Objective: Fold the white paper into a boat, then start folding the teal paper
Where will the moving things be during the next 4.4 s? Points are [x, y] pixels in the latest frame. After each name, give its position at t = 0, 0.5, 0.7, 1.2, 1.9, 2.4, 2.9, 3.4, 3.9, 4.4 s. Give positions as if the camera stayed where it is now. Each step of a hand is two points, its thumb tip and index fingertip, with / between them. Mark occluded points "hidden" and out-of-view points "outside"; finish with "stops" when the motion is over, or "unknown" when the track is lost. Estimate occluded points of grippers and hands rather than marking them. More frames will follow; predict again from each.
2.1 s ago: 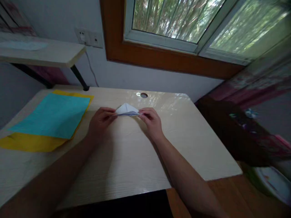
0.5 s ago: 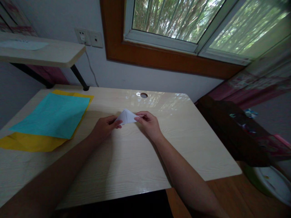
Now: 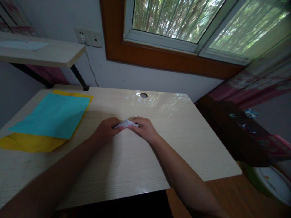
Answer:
folded white paper: [127, 124] [129, 118] [130, 116] [130, 116] [122, 118] [123, 123] [125, 123] [124, 120] stops
left hand: [125, 127]/[122, 128] [121, 120]/[120, 119] [120, 118]/[117, 116] [120, 119]/[118, 114] [122, 123]/[119, 110] [120, 123]/[123, 110] [120, 123]/[122, 112] [120, 121]/[123, 114] [119, 121]/[122, 115] [116, 120]/[122, 113]
right hand: [129, 127]/[127, 126] [133, 119]/[134, 118] [135, 117]/[137, 116] [137, 115]/[137, 114] [127, 130]/[126, 118] [128, 127]/[127, 119] [133, 123]/[130, 118] [134, 122]/[127, 117] [133, 122]/[128, 116] [134, 120]/[130, 117]

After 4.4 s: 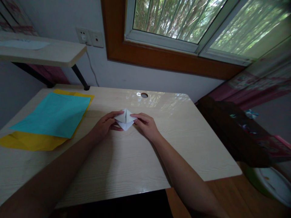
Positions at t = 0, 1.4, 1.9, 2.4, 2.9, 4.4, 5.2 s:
folded white paper: [126, 120] [126, 126] [121, 122] [116, 120] [122, 116] [126, 116] [130, 119]
left hand: [117, 120]/[123, 113] [124, 125]/[125, 120] [119, 119]/[117, 125] [115, 117]/[114, 120] [114, 116]/[114, 119] [116, 115]/[118, 111] [117, 118]/[119, 117]
right hand: [135, 120]/[130, 116] [134, 121]/[132, 124] [133, 123]/[128, 118] [126, 132]/[123, 128] [133, 122]/[131, 121] [138, 118]/[136, 118] [143, 115]/[142, 113]

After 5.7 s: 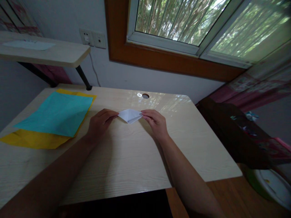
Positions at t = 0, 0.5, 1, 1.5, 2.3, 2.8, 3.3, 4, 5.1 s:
folded white paper: [130, 116] [129, 116] [129, 117] [129, 118] [128, 117] [129, 115] [127, 117] [130, 122] [131, 121]
left hand: [116, 116]/[119, 115] [117, 116]/[120, 115] [121, 121]/[122, 113] [124, 124]/[124, 114] [120, 115]/[120, 118] [121, 118]/[121, 111] [121, 118]/[120, 109] [124, 127]/[124, 115] [122, 121]/[122, 116]
right hand: [144, 117]/[141, 115] [142, 118]/[139, 116] [139, 121]/[138, 113] [135, 123]/[135, 119] [136, 123]/[135, 116] [138, 120]/[137, 112] [139, 120]/[137, 116] [141, 115]/[142, 119] [140, 119]/[139, 112]

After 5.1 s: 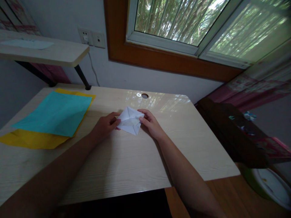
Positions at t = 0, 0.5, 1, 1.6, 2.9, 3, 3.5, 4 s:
right hand: [140, 119]/[138, 112] [139, 118]/[138, 111] [138, 119]/[138, 112] [137, 119]/[136, 114] [143, 117]/[139, 110] [141, 120]/[139, 110] [138, 118]/[141, 118] [137, 119]/[138, 117]

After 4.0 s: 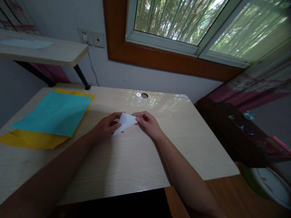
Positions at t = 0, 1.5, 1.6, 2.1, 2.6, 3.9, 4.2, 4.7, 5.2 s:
left hand: [122, 125]/[124, 114] [122, 123]/[126, 116] [120, 121]/[124, 115] [121, 125]/[125, 112] [117, 122]/[128, 116] [126, 129]/[130, 116] [125, 127]/[131, 118] [119, 122]/[126, 114] [119, 123]/[125, 119]
right hand: [137, 119]/[137, 117] [130, 126]/[134, 119] [131, 126]/[131, 115] [135, 122]/[132, 113] [137, 121]/[131, 112] [129, 126]/[129, 119] [130, 126]/[131, 121] [132, 126]/[131, 123] [133, 125]/[130, 123]

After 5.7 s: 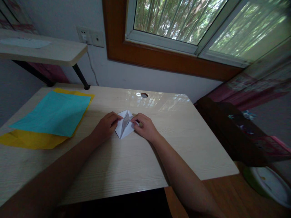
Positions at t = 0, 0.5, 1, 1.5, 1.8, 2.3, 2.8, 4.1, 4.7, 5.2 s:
left hand: [117, 121]/[123, 120] [116, 120]/[122, 119] [115, 119]/[121, 116] [113, 117]/[117, 111] [112, 118]/[116, 114] [114, 119]/[118, 118] [114, 117]/[116, 111] [120, 125]/[124, 114] [116, 116]/[118, 108] [124, 126]/[128, 116]
right hand: [135, 124]/[132, 123] [137, 124]/[133, 122] [138, 124]/[134, 122] [139, 121]/[135, 119] [138, 120]/[135, 117] [136, 122]/[131, 119] [135, 118]/[133, 116] [130, 128]/[128, 117] [136, 117]/[139, 118] [136, 117]/[137, 117]

